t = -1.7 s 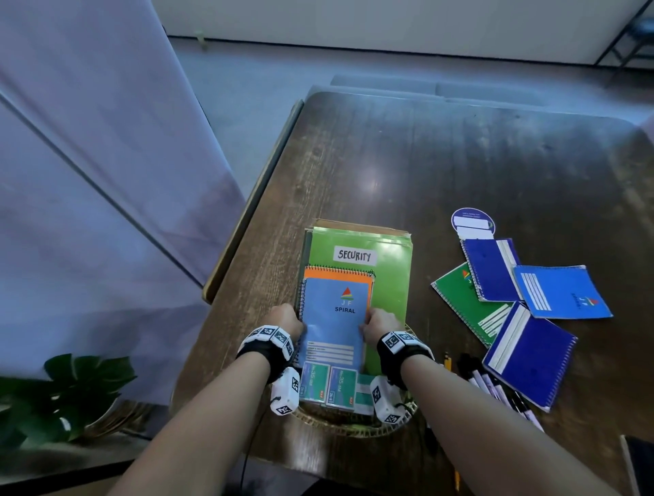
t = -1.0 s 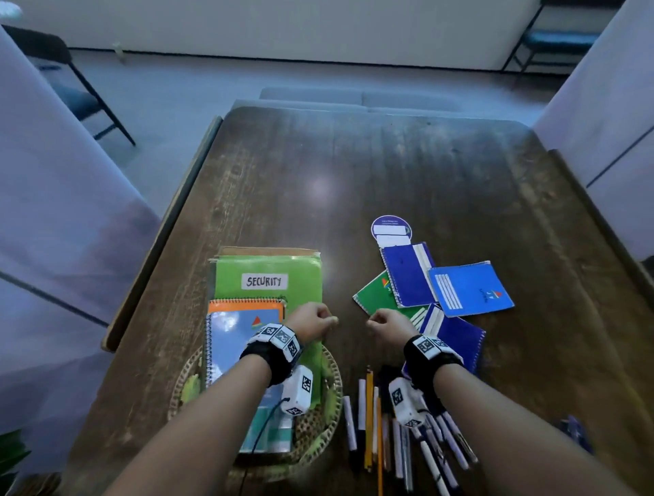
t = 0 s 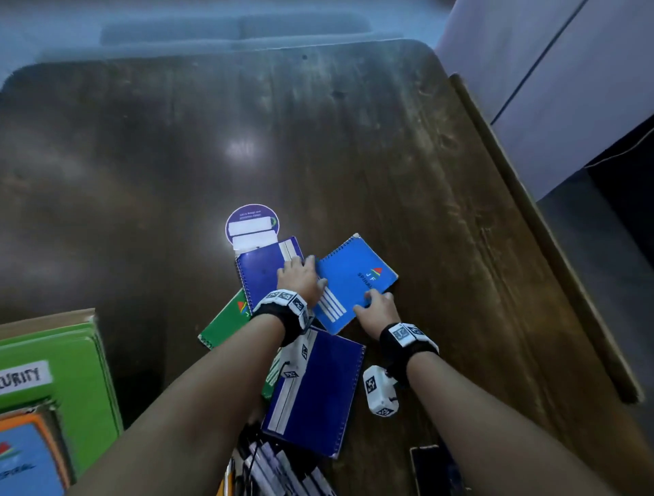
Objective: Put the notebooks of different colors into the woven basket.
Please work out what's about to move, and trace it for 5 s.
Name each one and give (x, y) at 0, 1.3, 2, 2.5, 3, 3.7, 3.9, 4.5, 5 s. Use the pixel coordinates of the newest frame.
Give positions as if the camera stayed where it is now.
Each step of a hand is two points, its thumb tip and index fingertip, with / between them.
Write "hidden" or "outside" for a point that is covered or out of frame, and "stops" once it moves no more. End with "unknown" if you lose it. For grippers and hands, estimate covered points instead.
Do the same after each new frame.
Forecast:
bright blue spiral notebook: (350, 282) (174, 352) outside (10, 490) outside outside stops
green spiral notebook: (233, 322) (233, 322) (233, 322) (233, 322) (233, 322) (233, 322) (233, 322) (251, 333) (253, 322)
left hand: (324, 277)/(311, 261) (129, 378)/(132, 350) outside outside outside (168, 412)/(158, 419) (214, 384)/(210, 383) (243, 351)/(218, 351) (231, 334)/(230, 317)
right hand: (357, 306)/(365, 299) (217, 366)/(202, 355) outside/(37, 478) (44, 485)/(59, 445) (33, 485)/(64, 420) (202, 397)/(204, 397) (243, 380)/(248, 374) (283, 335)/(288, 304) (284, 323)/(290, 297)

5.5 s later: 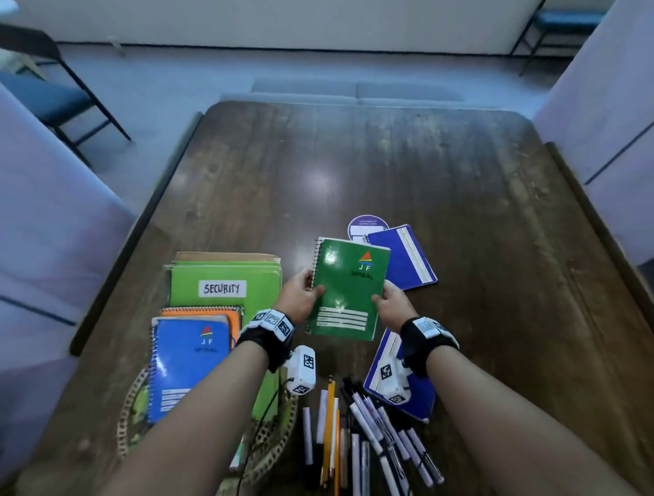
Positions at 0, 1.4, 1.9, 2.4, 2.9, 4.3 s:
green spiral notebook: (348, 288) (197, 363) (194, 365) stops
dark blue spiral notebook: (403, 378) (403, 378) (403, 378) (403, 378) (408, 365) (388, 342)
left hand: (324, 287)/(324, 279) (159, 368)/(153, 354) (152, 373)/(152, 372) (267, 359)/(254, 372) (381, 358)/(372, 353) (361, 332)/(367, 324)
right hand: (372, 297)/(364, 288) (224, 360)/(236, 331) (220, 362)/(230, 359) (304, 354)/(312, 356) (431, 382)/(435, 380) (403, 326)/(402, 303)

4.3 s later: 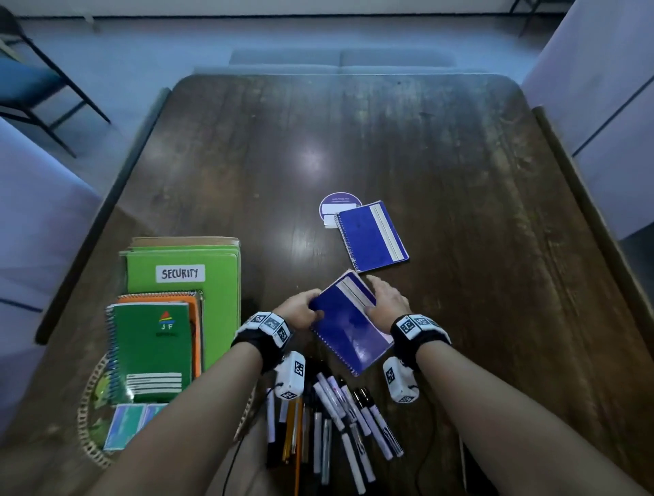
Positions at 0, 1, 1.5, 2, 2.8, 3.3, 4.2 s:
dark blue spiral notebook: (350, 322) (177, 325) (157, 348) (157, 351) (150, 343) stops
dark blue spiral notebook: (372, 236) (372, 236) (372, 236) (372, 236) (372, 236) (370, 235) (357, 258)
left hand: (323, 312)/(330, 304) (147, 324)/(149, 311) (125, 347)/(116, 337) (124, 349)/(109, 347) (292, 273)/(292, 273) (361, 243)/(342, 241) (335, 255)/(341, 242)
right hand: (367, 306)/(367, 282) (188, 321)/(197, 305) (175, 345)/(184, 330) (182, 347)/(188, 353) (337, 271)/(341, 276) (388, 250)/(394, 240) (373, 262)/(374, 252)

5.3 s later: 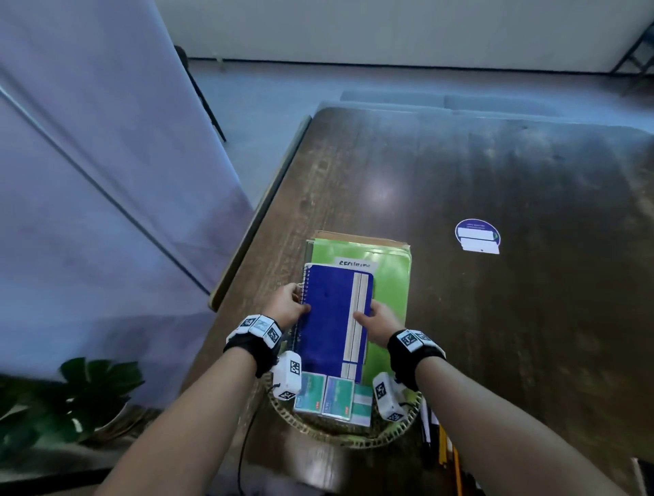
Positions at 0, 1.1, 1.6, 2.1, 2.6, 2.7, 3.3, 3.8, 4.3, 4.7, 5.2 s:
dark blue spiral notebook: (334, 322) (331, 330) (332, 324) (332, 340) stops
green SECURITY folder: (376, 268) (358, 274) (357, 264) (352, 262) (361, 262) stops
left hand: (306, 307)/(303, 301) (321, 319)/(305, 301) (316, 318)/(306, 292) (315, 322)/(302, 291) (309, 318)/(304, 296) (308, 318)/(303, 297) (308, 326)/(302, 301) (319, 308)/(310, 282) (321, 313)/(311, 290) stops
right hand: (352, 312)/(354, 313) (362, 311)/(413, 297) (360, 311)/(420, 281) (359, 316)/(418, 277) (364, 323)/(410, 291) (362, 320)/(391, 300) (350, 332)/(365, 305) (351, 313)/(364, 280) (350, 319)/(364, 289) (351, 320)/(364, 291) (388, 324)/(390, 311)

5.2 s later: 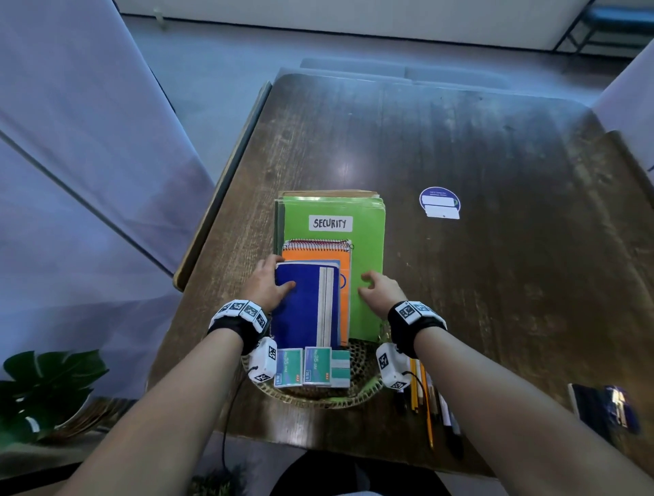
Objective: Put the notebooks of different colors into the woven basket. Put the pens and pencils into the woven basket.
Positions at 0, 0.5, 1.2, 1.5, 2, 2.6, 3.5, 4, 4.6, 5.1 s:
white marker with black cap: hidden hidden (452, 360) (452, 360) (452, 360) (451, 347) (387, 333) (363, 338) (364, 339) hidden
white marker with black cap: hidden hidden (427, 346) (427, 346) (427, 346) (427, 346) (427, 346) (427, 346) (427, 333) (400, 320)
left hand: (294, 283)/(282, 262) (354, 286)/(357, 273) (443, 352)/(441, 352) (457, 371)/(456, 374) (505, 369)/(501, 372) (480, 366)/(478, 369) (395, 321)/(392, 312) (370, 334)/(360, 321) (374, 330)/(359, 319) (390, 317)/(385, 312)
right hand: (362, 287)/(364, 276) (423, 310)/(418, 313) (466, 356)/(469, 362) (521, 374)/(522, 377) (529, 384)/(531, 385) (499, 380)/(507, 382) (432, 341)/(430, 342) (423, 342)/(432, 342) (425, 339)/(428, 339) (408, 295)/(408, 299)

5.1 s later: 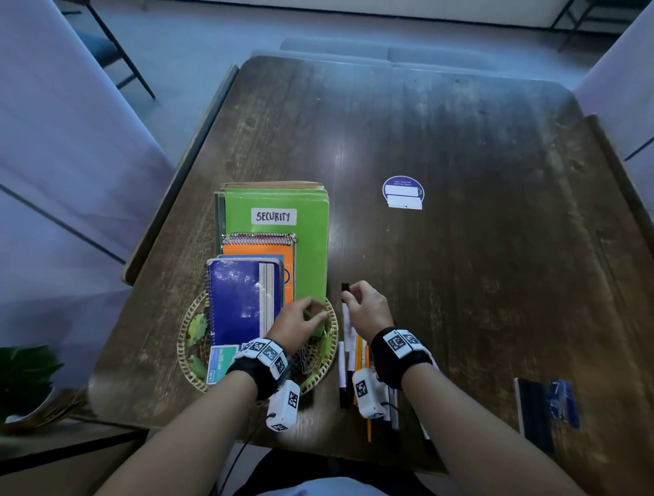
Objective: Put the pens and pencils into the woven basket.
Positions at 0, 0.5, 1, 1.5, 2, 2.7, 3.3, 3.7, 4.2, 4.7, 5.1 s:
white marker with black cap: (346, 315) (310, 324) (310, 335) hidden hidden hidden hidden hidden hidden hidden hidden
white marker with black cap: (342, 373) (342, 373) (342, 373) (345, 354) (323, 321) (309, 325) hidden hidden hidden hidden hidden
white marker with black cap: (352, 360) (352, 360) (352, 360) (352, 360) (352, 360) (352, 360) (346, 336) (327, 322) (314, 332) (318, 323) hidden
white marker with black cap: (407, 347) (407, 347) (407, 347) (407, 347) (407, 347) (407, 347) (407, 347) (407, 347) (407, 347) (393, 328) (377, 318)
left hand: (327, 313)/(324, 308) (316, 323)/(309, 317) (315, 337)/(302, 334) (317, 323)/(315, 327) (328, 313)/(326, 295) (315, 329)/(304, 324) (312, 313)/(306, 320) (336, 313)/(328, 318) (322, 325)/(313, 321) (322, 332)/(311, 328) (336, 314)/(329, 321)
right hand: (347, 291)/(348, 295) (355, 321)/(356, 325) (336, 378)/(347, 379) (340, 368)/(344, 376) (318, 337)/(324, 345) (344, 358)/(358, 354) (342, 345)/(349, 353) (327, 330)/(334, 338) (395, 334)/(398, 337) (386, 341)/(392, 342) (376, 318)/(379, 327)

